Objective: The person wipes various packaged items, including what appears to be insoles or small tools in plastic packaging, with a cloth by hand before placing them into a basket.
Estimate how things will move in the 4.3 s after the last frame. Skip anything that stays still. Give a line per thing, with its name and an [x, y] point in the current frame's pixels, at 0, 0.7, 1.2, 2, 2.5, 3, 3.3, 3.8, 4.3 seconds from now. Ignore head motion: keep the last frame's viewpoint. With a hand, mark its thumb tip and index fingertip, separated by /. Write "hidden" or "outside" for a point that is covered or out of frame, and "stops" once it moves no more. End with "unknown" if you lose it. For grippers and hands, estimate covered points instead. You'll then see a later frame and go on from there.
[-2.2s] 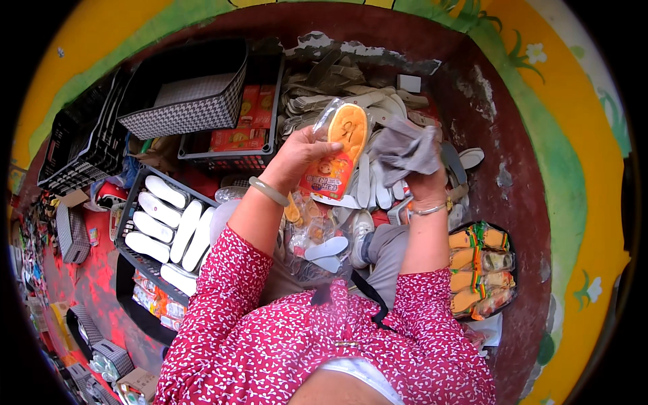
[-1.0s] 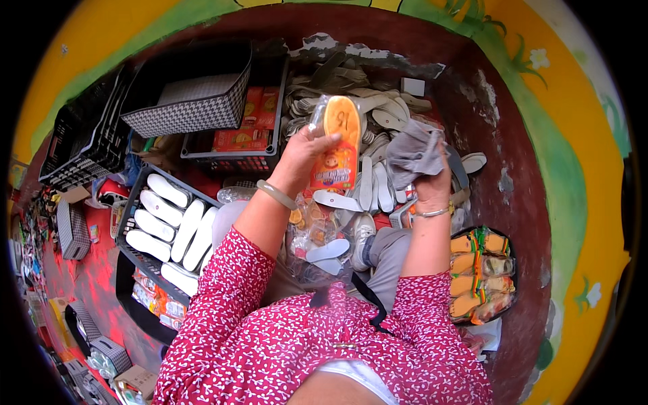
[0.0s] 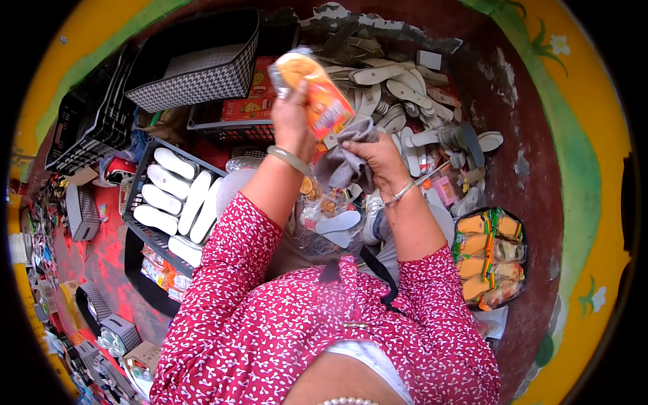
yellow insoles in red-printed packet: [313, 93] [328, 88] [388, 141] [508, 192] [509, 273] [508, 270] stops
gray wiping cloth: [344, 157] [343, 123] [353, 132] [368, 144] [357, 144] [350, 145] [343, 146] stops
left hand: [303, 81]/[309, 76] [309, 86]/[315, 79] [364, 128]/[372, 119] [364, 113]/[371, 120] [357, 121]/[360, 127] [350, 124]/[350, 132] [343, 125]/[343, 133] stops
right hand: [346, 142]/[343, 135] [333, 124]/[337, 114] [409, 104]/[376, 104] [496, 185]/[496, 179] [512, 278]/[514, 276] [515, 274]/[519, 278] [499, 268]/[511, 269] [493, 268]/[505, 269] [499, 267]/[510, 268]

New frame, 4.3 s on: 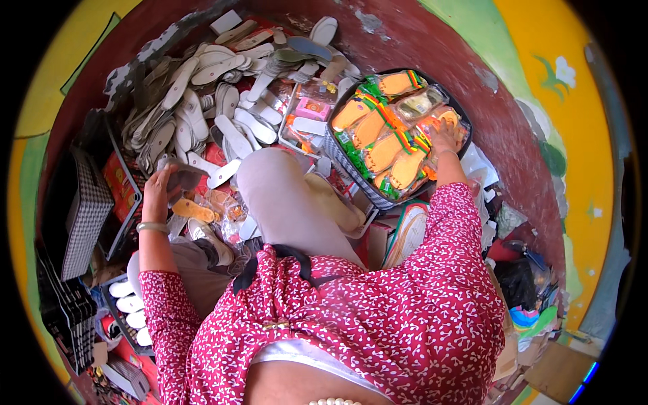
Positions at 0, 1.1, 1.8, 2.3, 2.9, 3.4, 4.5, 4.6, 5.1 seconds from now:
gray wiping cloth: [182, 178] [169, 192] [159, 178] [147, 193] [162, 195] [165, 201] [168, 207] [165, 210] [177, 209]
small pink window box: [313, 108] [313, 108] [313, 108] [313, 108] [313, 108] [316, 112] [141, 154] [136, 154] [152, 146]
left hand: [166, 166]/[176, 168] [145, 181]/[141, 172] [141, 170]/[157, 159] [112, 188]/[126, 175] [135, 176]/[148, 170] [156, 189]/[160, 175] [144, 171]/[159, 160] [140, 173]/[158, 164] [147, 165]/[160, 149]
right hand: [431, 127]/[445, 118] [173, 184]/[172, 184] [154, 177]/[145, 170] [157, 190]/[159, 194] [301, 79]/[307, 61] [323, 117]/[329, 109] [157, 162]/[145, 87] [146, 141]/[161, 89] [166, 137]/[169, 106]

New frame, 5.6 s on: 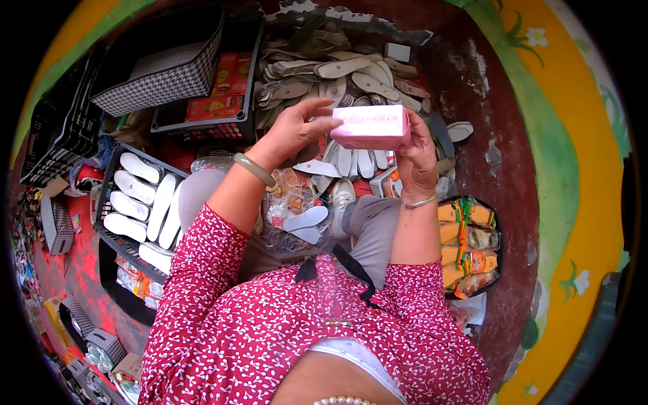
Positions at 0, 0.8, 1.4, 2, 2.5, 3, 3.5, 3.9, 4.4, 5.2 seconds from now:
gray wiping cloth: [305, 152] [301, 172] hidden hidden hidden hidden hidden hidden hidden hidden
small pink window box: [371, 127] [355, 141] [353, 156] [343, 125] [353, 141] [350, 138] [350, 141] [341, 140] [328, 125] [329, 117]
orange watch in clear holder: hidden hidden hidden hidden hidden hidden hidden [361, 142] [364, 133] [404, 112]
left hand: [336, 119]/[332, 107] [344, 164]/[335, 128] [336, 175]/[333, 139] [331, 145]/[322, 106] [337, 153]/[330, 121] [339, 146]/[330, 113] [338, 147]/[340, 119] [337, 153]/[332, 121] [320, 136]/[319, 106] [312, 133]/[302, 111]
right hand: [403, 149]/[401, 109] [381, 145]/[386, 111] [353, 157]/[355, 127] [377, 144]/[387, 139] [349, 153]/[348, 140] [355, 154]/[355, 145] [362, 150]/[366, 143] [387, 133]/[391, 129] [397, 142]/[386, 131] [410, 128]/[405, 121]

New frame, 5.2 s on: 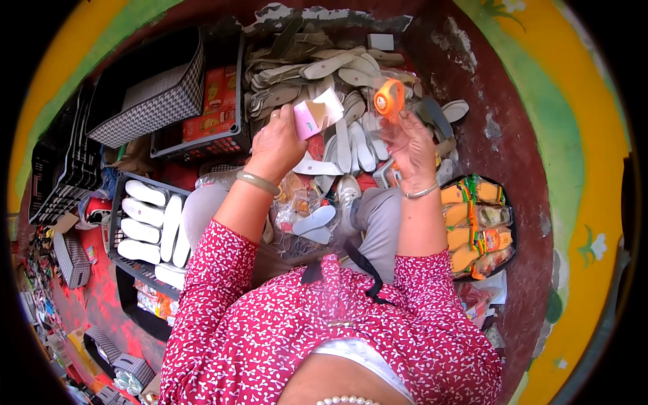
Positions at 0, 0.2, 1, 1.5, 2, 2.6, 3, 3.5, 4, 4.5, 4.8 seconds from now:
small pink window box: [312, 116] [320, 126] [329, 135] [329, 135] [330, 132] [309, 131] [308, 125] [314, 118] [316, 141] [327, 146] [332, 126]
orange watch in clear holder: [389, 99] [384, 102] [383, 98] [381, 101] [381, 105] [355, 128] [349, 130] [363, 133] [350, 149] [337, 135] [331, 128]
left hand: [302, 134]/[290, 115] [311, 143]/[299, 122] [319, 149]/[309, 129] [321, 151]/[309, 128] [321, 150]/[309, 123] [302, 144]/[304, 118] [305, 134]/[302, 107] [309, 137]/[298, 104] [308, 147]/[319, 123] [327, 158]/[323, 130] [328, 149]/[317, 111]
right hand: [398, 114]/[392, 108] [397, 118]/[381, 107] [391, 112]/[376, 105] [394, 113]/[379, 107] [394, 114]/[394, 98] [372, 142]/[365, 127] [369, 144]/[361, 129] [383, 142]/[376, 128] [364, 152]/[358, 141] [340, 155]/[343, 135] [386, 129]/[396, 99]

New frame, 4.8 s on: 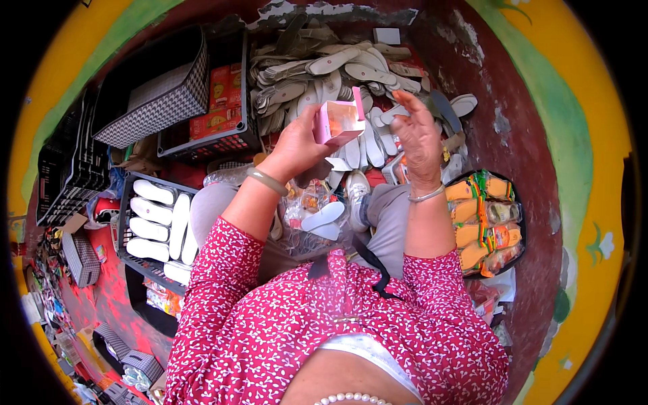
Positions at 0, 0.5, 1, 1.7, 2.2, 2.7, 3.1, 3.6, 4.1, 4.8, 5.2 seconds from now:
small pink window box: [338, 122] [345, 129] [344, 130] [342, 132] [337, 121] [335, 123] [340, 126] [450, 108] [423, 158] [419, 164] [419, 164]
left hand: [335, 145]/[323, 107] [353, 154]/[336, 116] [349, 155]/[335, 115] [348, 150]/[333, 116] [337, 140]/[325, 111] [330, 142]/[314, 109] [331, 142]/[318, 106] [327, 134]/[324, 113] [333, 152]/[336, 132] [336, 169]/[340, 150] [344, 173]/[347, 154]
right hand: [392, 123]/[402, 93] [350, 138]/[362, 94] [346, 133]/[353, 104] [355, 129]/[351, 108] [326, 136]/[344, 101] [315, 135]/[342, 103] [332, 136]/[338, 102] [459, 113]/[468, 100] [427, 165]/[422, 155] [425, 156]/[436, 149] [436, 155]/[434, 152]

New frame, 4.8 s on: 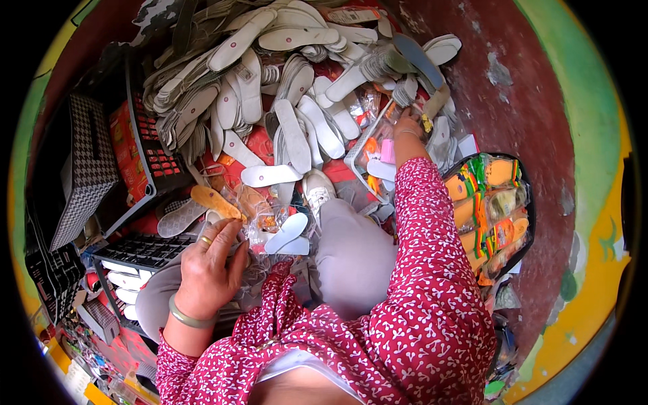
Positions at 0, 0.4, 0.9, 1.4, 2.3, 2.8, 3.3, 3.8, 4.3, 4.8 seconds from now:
gray wiping cloth: hidden hidden hidden [218, 254] [200, 276] [202, 282] [203, 288] [177, 246] [236, 251] [156, 255]
white insoles in orange packet: hidden hidden [407, 86] [187, 156] [159, 202] [223, 222] [212, 247] [201, 276] stops
brown insoles in orange packet: hidden hidden [441, 76] [220, 112] [283, 129] [298, 142] [205, 225] [120, 192] [117, 205] [121, 185]
left hand: [242, 246]/[237, 223] [250, 254]/[244, 232] [248, 240]/[243, 222] [234, 223]/[193, 154] [172, 231]/[181, 198] [196, 191]/[182, 177] [179, 245]/[213, 214] [99, 201]/[106, 177] [115, 219]/[105, 176] [121, 203]/[138, 171]
right hand: [400, 122]/[413, 109] [413, 119]/[412, 114] [432, 83]/[429, 84] [214, 142]/[218, 145] [320, 74]/[293, 60] [316, 80]/[291, 76] [187, 167]/[187, 164] [178, 253]/[174, 224] [173, 242]/[166, 147] [167, 257]/[132, 233]

